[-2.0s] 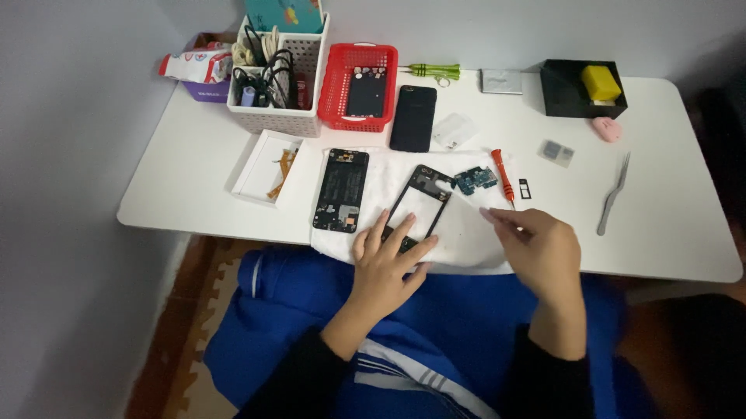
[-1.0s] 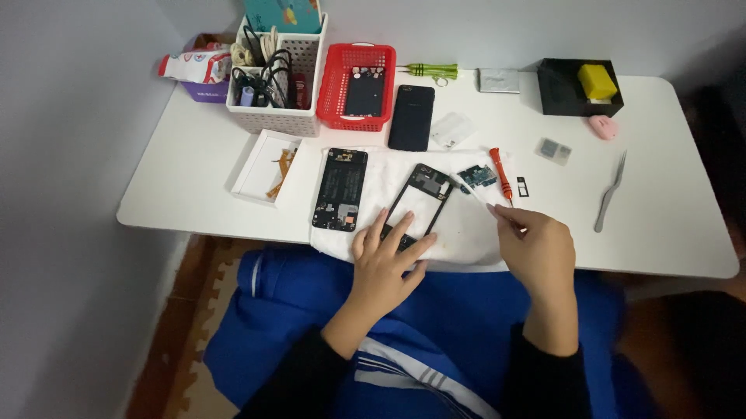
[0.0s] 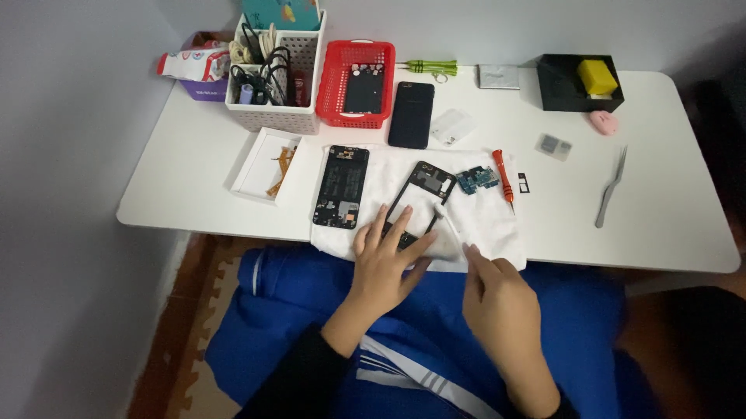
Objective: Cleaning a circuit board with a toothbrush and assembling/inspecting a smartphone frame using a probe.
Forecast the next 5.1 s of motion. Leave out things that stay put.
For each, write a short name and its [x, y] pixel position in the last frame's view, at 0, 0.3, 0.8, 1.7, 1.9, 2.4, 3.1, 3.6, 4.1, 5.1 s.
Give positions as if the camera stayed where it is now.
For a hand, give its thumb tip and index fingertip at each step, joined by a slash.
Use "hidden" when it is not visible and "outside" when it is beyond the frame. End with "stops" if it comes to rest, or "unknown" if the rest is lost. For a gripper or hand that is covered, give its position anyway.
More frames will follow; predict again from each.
white and pink toothbrush: [464, 246] [465, 255] [476, 228] [481, 218] [481, 224] [508, 214] [506, 278] [517, 345] [510, 334] [422, 256]
left hand: [428, 260]/[436, 232] [416, 254]/[404, 217] [414, 255]/[405, 218] [416, 255]/[404, 221] [416, 255]/[404, 222] [416, 253]/[404, 220] [417, 253]/[406, 224] [417, 252]/[407, 223] [417, 252]/[404, 217] [418, 257]/[381, 209]
right hand: [473, 270]/[469, 245] [474, 279]/[469, 254] [487, 250]/[480, 230] [496, 233]/[486, 219] [496, 238]/[487, 230] [514, 235]/[497, 219] [502, 323]/[503, 347] [521, 409]/[511, 414] [498, 385]/[484, 390] [439, 268]/[436, 262]

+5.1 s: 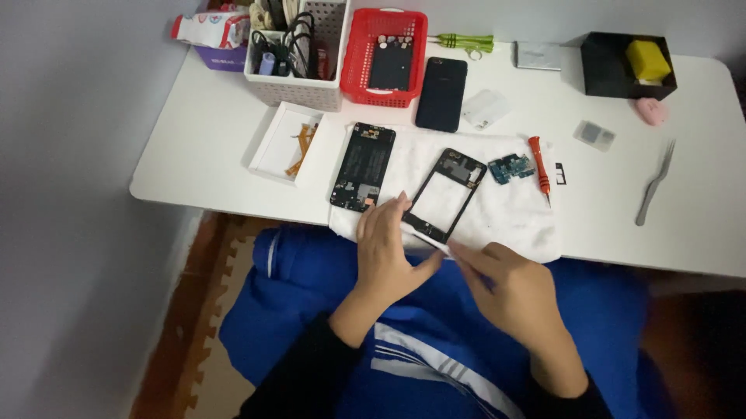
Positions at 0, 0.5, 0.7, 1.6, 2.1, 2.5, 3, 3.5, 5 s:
white and pink toothbrush: [446, 249] [456, 232] [457, 225] [476, 193] [480, 253] [521, 221] [554, 208] [491, 233] [503, 180]
hollow black phone midframe: [444, 197] [447, 197] [446, 197] [445, 198] [445, 193] [443, 193] [443, 193] [430, 186] [437, 201]
left hand: [442, 250]/[406, 197] [440, 249]/[405, 195] [439, 249]/[409, 194] [442, 244]/[424, 239] [442, 242]/[424, 239] [442, 243]/[423, 239] [427, 234]/[420, 231] [414, 228]/[389, 219] [431, 250]/[397, 204]
right hand: [464, 263]/[461, 256] [470, 248]/[462, 239] [472, 238]/[464, 230] [488, 205]/[483, 193] [494, 262]/[485, 244] [527, 243]/[521, 224] [560, 234]/[565, 213] [501, 252]/[499, 227] [507, 201]/[501, 183]

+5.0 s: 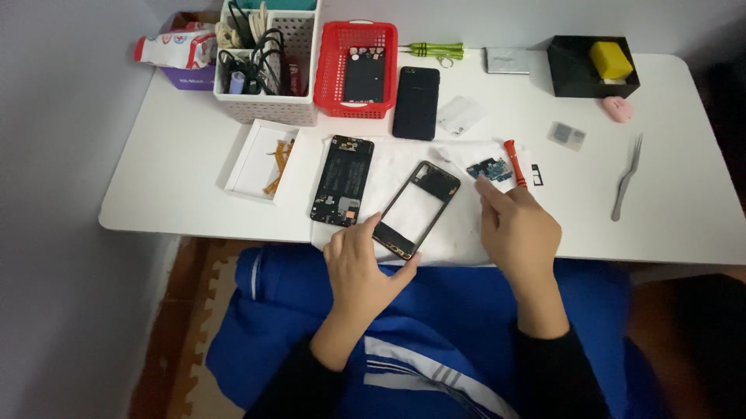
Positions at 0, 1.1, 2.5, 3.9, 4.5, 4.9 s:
white and pink toothbrush: [479, 184] [489, 214] [501, 212] [456, 205] [477, 220] [486, 222]
hollow black phone midframe: [416, 209] [435, 195] [417, 215] [415, 212] stops
left hand: [414, 259]/[376, 215] [422, 262]/[381, 215] [410, 261]/[387, 225] [415, 261]/[387, 229] [414, 261]/[386, 225] [415, 260]/[383, 224]
right hand: [485, 204]/[478, 187] [503, 231]/[499, 215] [512, 229]/[507, 214] [472, 220]/[466, 206] [496, 233]/[488, 219] [502, 238]/[495, 227]

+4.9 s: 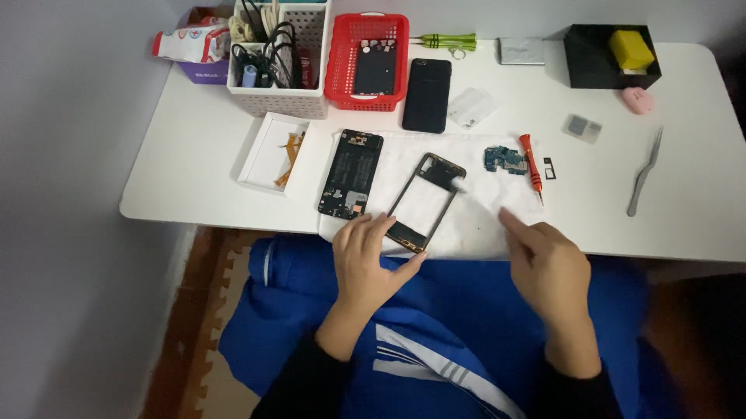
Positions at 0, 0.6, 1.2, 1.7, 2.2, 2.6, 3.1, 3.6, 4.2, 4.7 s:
white and pink toothbrush: [498, 216] [476, 254] [459, 261] [443, 249] [438, 254] [461, 237] [584, 208] [669, 143] [677, 136] [680, 141]
left hand: [425, 253]/[394, 216] [423, 251]/[393, 221] [423, 254]/[384, 211] stops
right hand: [514, 233]/[507, 222] [500, 269]/[482, 248] [477, 270]/[466, 265] [459, 261]/[448, 254] [459, 262]/[449, 256] [474, 256]/[462, 245] [574, 216]/[594, 200] [648, 157]/[644, 149] [648, 176]/outside [479, 202]/[485, 188]

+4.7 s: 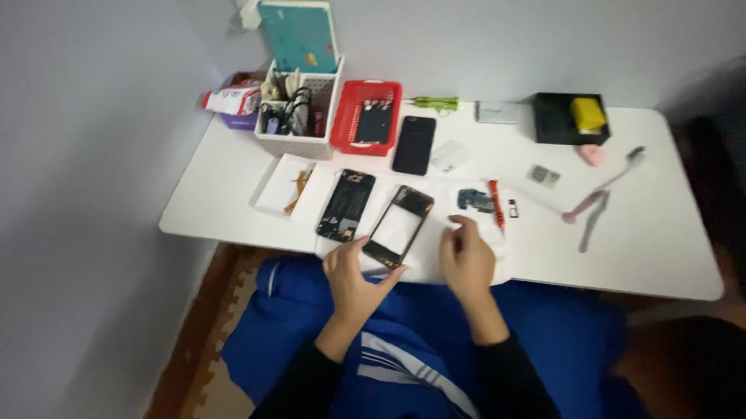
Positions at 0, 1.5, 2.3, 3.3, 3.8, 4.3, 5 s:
hollow black phone midframe: [399, 227] [227, 208] stops
black phone display chassis: [346, 206] [345, 205] [347, 199] [410, 226] stops
metal tweezers: [594, 220] [594, 220] [594, 220] [594, 220] [594, 220] [621, 218] [680, 288]
left hand: [400, 269]/[366, 238] [209, 230]/[194, 229] [360, 226]/[327, 186] [386, 247]/[391, 193] [390, 242]/[391, 194] [392, 240]/[392, 193] [390, 242]/[392, 203]
right hand: [449, 233]/[454, 221] [340, 258]/[341, 195] [436, 223]/[432, 220] [499, 218]/[501, 209] [521, 213]/[525, 200] [592, 236]/[609, 201] [652, 294]/[664, 284]

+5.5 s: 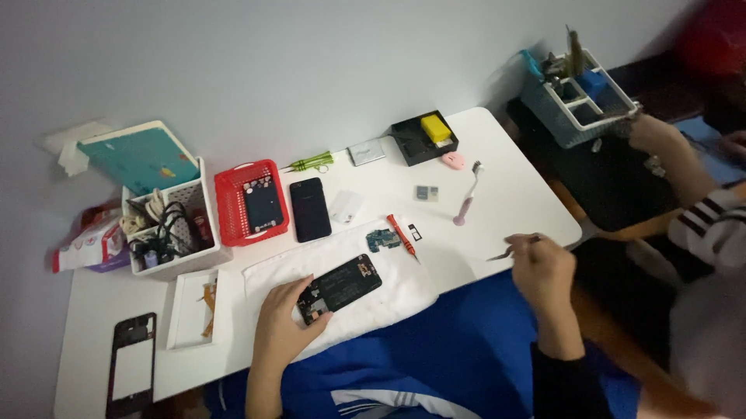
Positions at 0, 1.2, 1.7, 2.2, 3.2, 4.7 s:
metal tweezers: [515, 249] [441, 256] [422, 262] [419, 266] [443, 248] [430, 263]
right hand: [524, 238]/[513, 259] [423, 255]/[420, 247] [409, 258]/[407, 248] [406, 260]/[403, 248] [427, 242]/[423, 235] [420, 256]/[414, 247]

